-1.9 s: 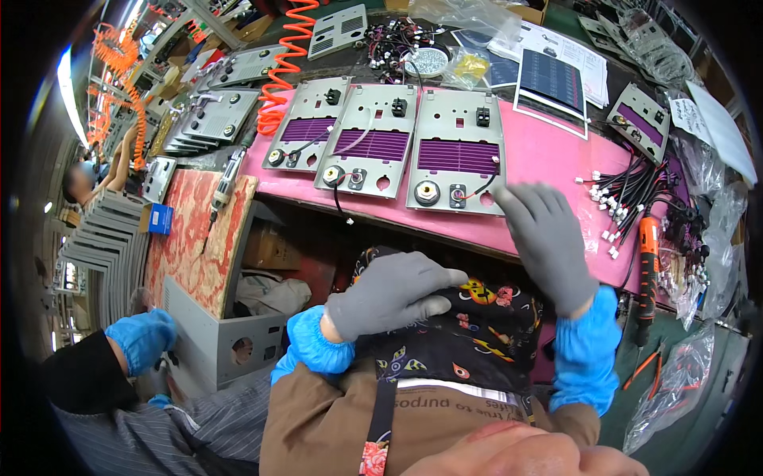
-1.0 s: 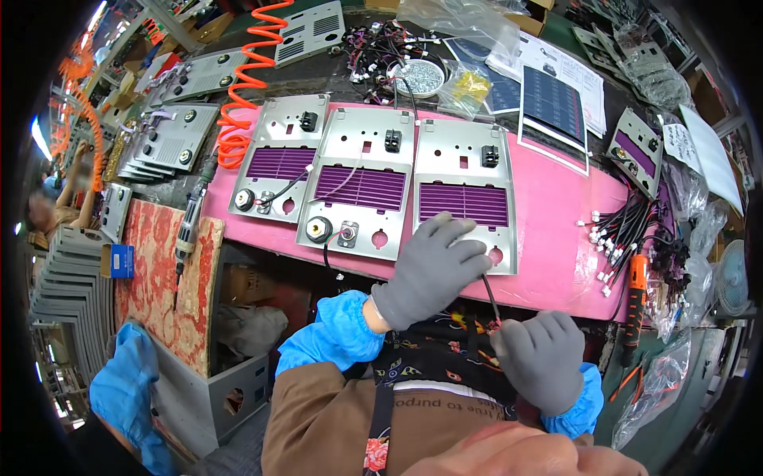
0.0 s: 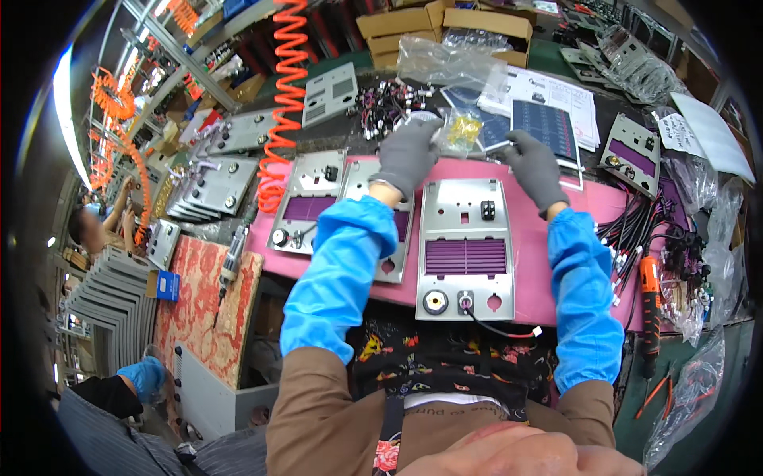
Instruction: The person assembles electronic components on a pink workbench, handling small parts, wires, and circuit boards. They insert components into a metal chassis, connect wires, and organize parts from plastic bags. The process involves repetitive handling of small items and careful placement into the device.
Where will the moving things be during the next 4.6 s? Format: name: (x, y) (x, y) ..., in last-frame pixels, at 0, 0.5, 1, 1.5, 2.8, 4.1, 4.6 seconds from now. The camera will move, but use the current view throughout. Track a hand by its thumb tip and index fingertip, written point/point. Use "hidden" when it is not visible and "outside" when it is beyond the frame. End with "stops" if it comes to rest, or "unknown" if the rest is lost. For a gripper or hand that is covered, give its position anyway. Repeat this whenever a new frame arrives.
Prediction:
clear bag of yellow LEDs: (463, 130) (482, 146) (494, 145) (500, 149) (485, 159) (481, 166) (485, 159)
left hand: (437, 148)/(439, 123) (465, 138)/(469, 129) (472, 143)/(477, 132) (479, 156)/(477, 157) (464, 168)/(465, 151) (472, 142)/(474, 134) (466, 124)/(464, 114)
right hand: (510, 148)/(511, 136) (517, 137)/(511, 139) (516, 137)/(510, 133) (521, 142)/(517, 131) (521, 144)/(534, 135) (492, 152)/(488, 136) (511, 140)/(503, 139)

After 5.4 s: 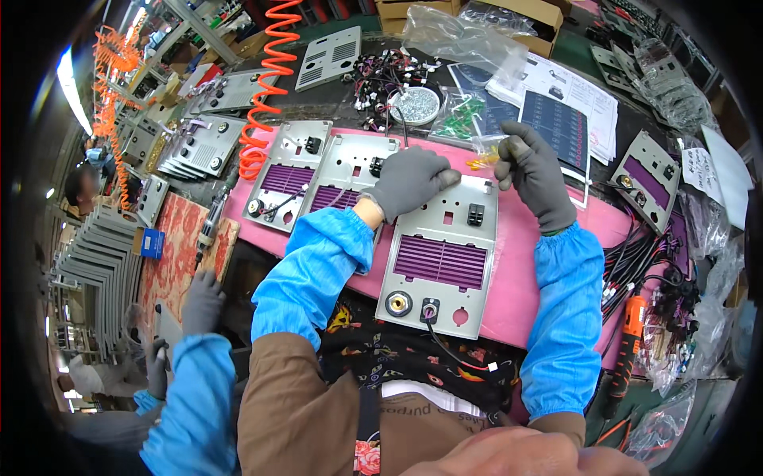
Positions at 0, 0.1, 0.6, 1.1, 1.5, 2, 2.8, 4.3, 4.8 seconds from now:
gray metal panel with purple vent and black cable: (441, 256) (440, 253) (444, 257) (361, 239) (367, 240) (367, 241) (382, 253) (461, 288) (461, 287)
clear bag of yellow LEDs: (486, 156) (489, 152) (506, 153) stops
small yellow LED: hidden hidden hidden (420, 177) (393, 183) (398, 182) hidden hidden hidden
left hand: (455, 177)/(441, 175) (457, 174)/(443, 174) (457, 157)/(442, 167) (347, 130)/(363, 166) (340, 135)/(357, 173) (331, 136)/(352, 175) (380, 117)/(391, 157) (491, 243)/(498, 239) (484, 245)/(493, 239)
right hand: (515, 136)/(500, 128) (521, 135)/(506, 130) (536, 137)/(526, 128) (433, 181)/(431, 162) (404, 190)/(403, 172) (406, 188)/(407, 169) (405, 195)/(407, 178) (504, 236)/(494, 233) (498, 234)/(485, 222)

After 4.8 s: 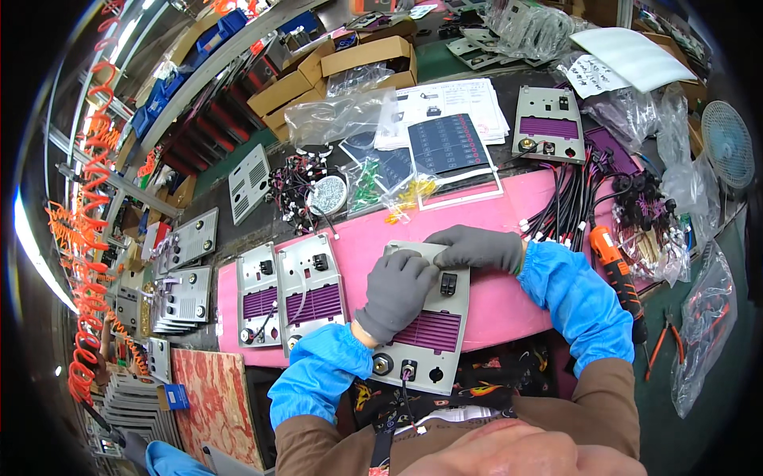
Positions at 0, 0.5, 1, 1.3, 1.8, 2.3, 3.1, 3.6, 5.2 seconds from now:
left hand: (432, 279)/(434, 270) (426, 285)/(433, 277) (430, 287)/(433, 275) (429, 286)/(428, 276) (436, 290)/(438, 277) (439, 289)/(440, 278) (441, 293)/(440, 286) (442, 290)/(438, 278) (432, 265)/(430, 250)
right hand: (436, 264)/(424, 260) (443, 280)/(431, 282) (443, 280)/(441, 283) (442, 282)/(445, 284) (448, 286)/(440, 286) (452, 284)/(442, 288) (453, 281)/(441, 286) (450, 279)/(439, 282) (443, 239)/(435, 229)

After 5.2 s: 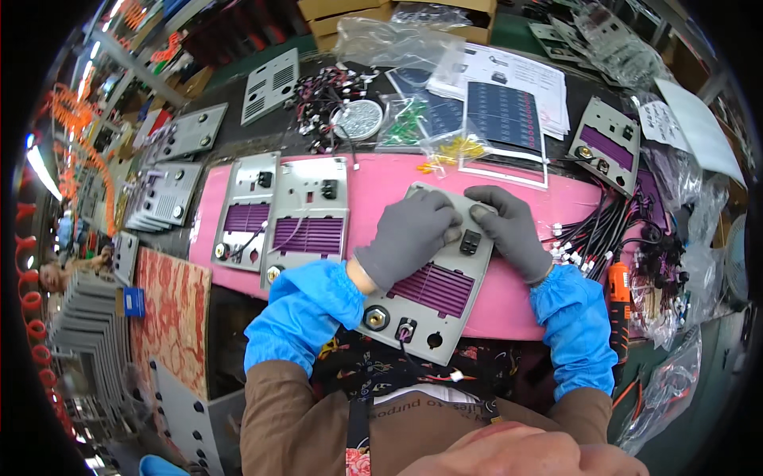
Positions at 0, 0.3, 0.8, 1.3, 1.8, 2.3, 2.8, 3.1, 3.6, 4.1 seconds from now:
left hand: (453, 234)/(457, 218) (384, 156)/(385, 141) (390, 142)/(390, 136) (399, 131)/(395, 127) (403, 153)/(409, 134) (412, 162)/(422, 137) (417, 157)/(421, 135) (415, 152)/(422, 136) stops
right hand: (475, 212)/(467, 197) (478, 204)/(478, 191) (492, 191)/(488, 182) (434, 132)/(427, 127) (422, 147)/(419, 154) (420, 147)/(417, 153) (423, 144)/(420, 149) (424, 147)/(419, 151) stops

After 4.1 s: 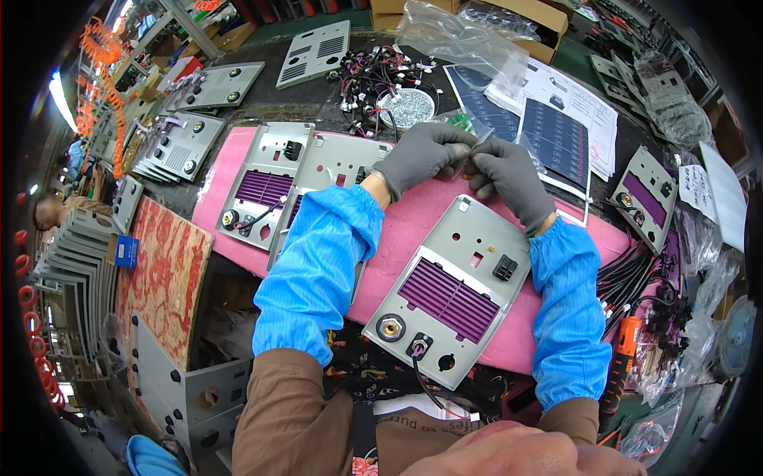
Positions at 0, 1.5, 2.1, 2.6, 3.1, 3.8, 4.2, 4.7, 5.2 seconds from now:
left hand: (465, 151)/(476, 146) (462, 152)/(470, 150) (464, 153)/(464, 151) (462, 160)/(464, 161) (447, 155)/(438, 154) (428, 143)/(425, 141) (429, 149)/(431, 136) (429, 148)/(430, 136) (429, 138)/(426, 125)
right hand: (479, 159)/(472, 162) (479, 163)/(472, 167) (473, 157)/(469, 167) (477, 163)/(469, 170) (457, 158)/(452, 165) (447, 151)/(446, 154) (443, 150)/(445, 152) (446, 152)/(448, 157) (454, 153)/(456, 161)

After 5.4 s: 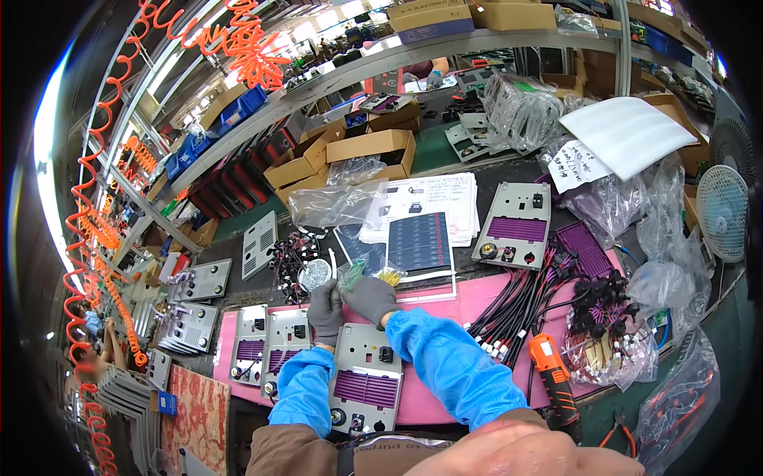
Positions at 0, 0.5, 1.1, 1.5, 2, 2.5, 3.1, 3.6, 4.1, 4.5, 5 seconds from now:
left hand: (335, 290)/(332, 283) (338, 289)/(333, 282) (339, 289)/(335, 281) (339, 289)/(337, 282) (340, 288)/(336, 281) (340, 288)/(335, 282) (335, 288)/(331, 281) (340, 294)/(343, 285) (337, 291)/(340, 277) (347, 289)/(346, 279) (352, 287)/(346, 276)
right hand: (346, 290)/(359, 294) (353, 290)/(358, 293) (351, 289)/(359, 293) (352, 289)/(360, 293) (351, 290)/(360, 294) (351, 290)/(359, 294) (353, 290)/(360, 293) (352, 289)/(357, 273) (345, 288)/(353, 283) (351, 289)/(350, 285) (356, 300)/(358, 296)

